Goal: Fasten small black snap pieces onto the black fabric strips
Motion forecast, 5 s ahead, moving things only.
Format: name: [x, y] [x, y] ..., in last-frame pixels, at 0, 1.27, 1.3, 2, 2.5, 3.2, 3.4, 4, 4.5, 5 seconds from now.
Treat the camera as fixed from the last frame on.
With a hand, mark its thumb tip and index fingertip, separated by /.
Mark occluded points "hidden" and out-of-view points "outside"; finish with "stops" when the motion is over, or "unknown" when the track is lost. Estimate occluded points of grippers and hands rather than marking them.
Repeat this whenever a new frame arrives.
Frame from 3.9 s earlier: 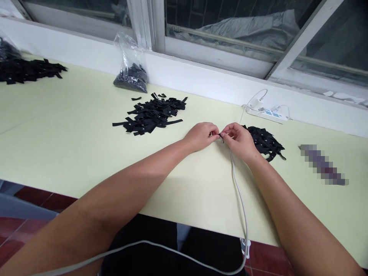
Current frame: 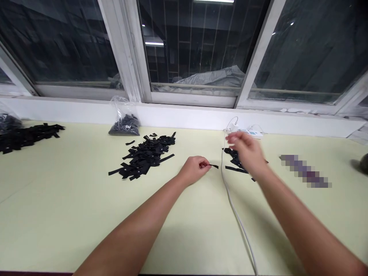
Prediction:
black fabric strip: [213, 166] [214, 161] [214, 161] [216, 159] [216, 159] [249, 154] hidden hidden hidden hidden
black fabric strip: [167, 158] [167, 158] [167, 158] [167, 158] [167, 158] [167, 158] [167, 158] [184, 159] [198, 160] [203, 163]
left hand: [210, 167]/[210, 168] [210, 166]/[211, 167] [210, 165]/[211, 167] [210, 166]/[211, 163] [209, 164]/[211, 160] [207, 162]/[209, 160] [202, 160]/[203, 157] [198, 161]/[198, 154] [198, 162]/[202, 159] [205, 165]/[210, 155]

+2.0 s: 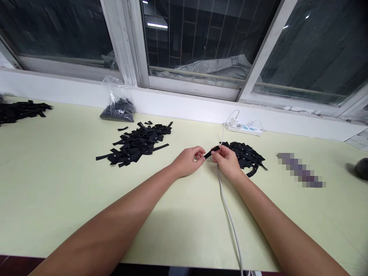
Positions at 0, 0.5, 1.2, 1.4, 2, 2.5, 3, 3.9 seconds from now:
black fabric strip: [211, 152] [211, 151] [246, 149] hidden hidden hidden hidden hidden
black fabric strip: [162, 146] [162, 146] [162, 146] [162, 146] [178, 149] [193, 152] [197, 155] [208, 153]
left hand: [204, 158]/[206, 156] [204, 157]/[206, 152] [202, 154]/[205, 152] [197, 152]/[198, 148] [193, 152]/[193, 145] [192, 154]/[196, 151] [200, 157]/[206, 147] [207, 161]/[209, 145]
right hand: [211, 152]/[212, 153] [210, 152]/[211, 156] [248, 150]/[248, 150] [248, 146]/[254, 139] [226, 150]/[225, 146] [220, 152]/[218, 150] [207, 157]/[206, 154] [208, 154]/[212, 158]

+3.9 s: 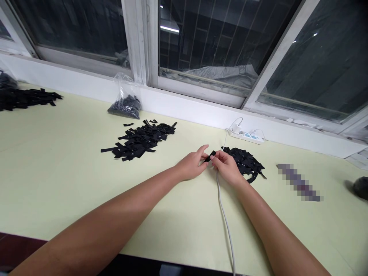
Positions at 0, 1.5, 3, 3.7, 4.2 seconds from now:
black fabric strip: [210, 156] [208, 160] [206, 162] [206, 159] [207, 158]
left hand: [208, 163]/[211, 148] [207, 160]/[208, 162] [204, 164]/[206, 170] stops
right hand: [210, 157]/[213, 161] [209, 159]/[209, 158] [209, 164]/[206, 162] [208, 162]/[206, 160] [208, 162]/[209, 160]

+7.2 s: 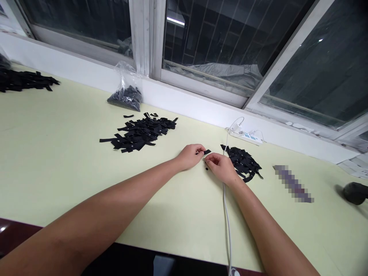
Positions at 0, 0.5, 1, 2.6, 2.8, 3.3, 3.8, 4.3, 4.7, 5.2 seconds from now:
black fabric strip: [206, 152] [205, 152] [203, 154] [198, 151] [203, 152] [203, 152] [204, 152] [206, 153] [208, 151] [209, 151]
right hand: [209, 162]/[206, 162] [208, 163]/[204, 161] [209, 163]/[203, 162] [202, 157]/[201, 160] [210, 167]/[210, 170] [209, 170]/[206, 172] [212, 163]/[206, 165] [209, 158]/[208, 156] [208, 154]/[212, 152] [208, 154]/[212, 152]

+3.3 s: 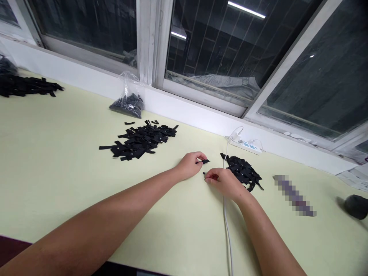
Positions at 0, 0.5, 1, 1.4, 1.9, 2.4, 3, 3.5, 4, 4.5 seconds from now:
black fabric strip: [204, 161] [205, 161] [206, 162] [209, 161] [210, 161] [210, 161] [211, 162] [217, 160] [220, 158] [218, 161]
left hand: [201, 164]/[207, 161] [201, 164]/[207, 161] [206, 162]/[207, 162] [206, 162]/[207, 160] [209, 164]/[209, 162] [209, 164]/[209, 161] [209, 164]/[207, 161] [204, 165]/[207, 164] [205, 172]/[205, 175] [205, 171]/[205, 173]
right hand: [210, 180]/[207, 182] [213, 173]/[207, 175] [210, 168]/[209, 166] [209, 164]/[213, 162] [209, 164]/[213, 162] [209, 162]/[214, 159] [211, 162]/[216, 159] [222, 157]/[227, 156] [223, 157]/[228, 154] [219, 159]/[224, 155]

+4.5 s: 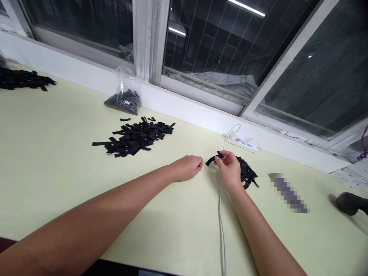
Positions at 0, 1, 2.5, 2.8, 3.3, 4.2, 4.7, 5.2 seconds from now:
black fabric strip: [214, 158] [203, 163] [203, 163] [203, 162] [204, 163] hidden hidden hidden
left hand: [201, 168]/[201, 170] [206, 161]/[204, 159] [204, 162]/[204, 160] [203, 163]/[204, 160] [205, 163]/[203, 160] [205, 164]/[204, 163] [185, 151]/[178, 143] [201, 170]/[200, 164]
right hand: [215, 156]/[220, 153] [205, 162]/[209, 156] [204, 160]/[207, 157] [203, 161]/[207, 158] [208, 158]/[210, 155] [247, 155]/[254, 151] [218, 158]/[221, 153] [215, 160]/[216, 155]

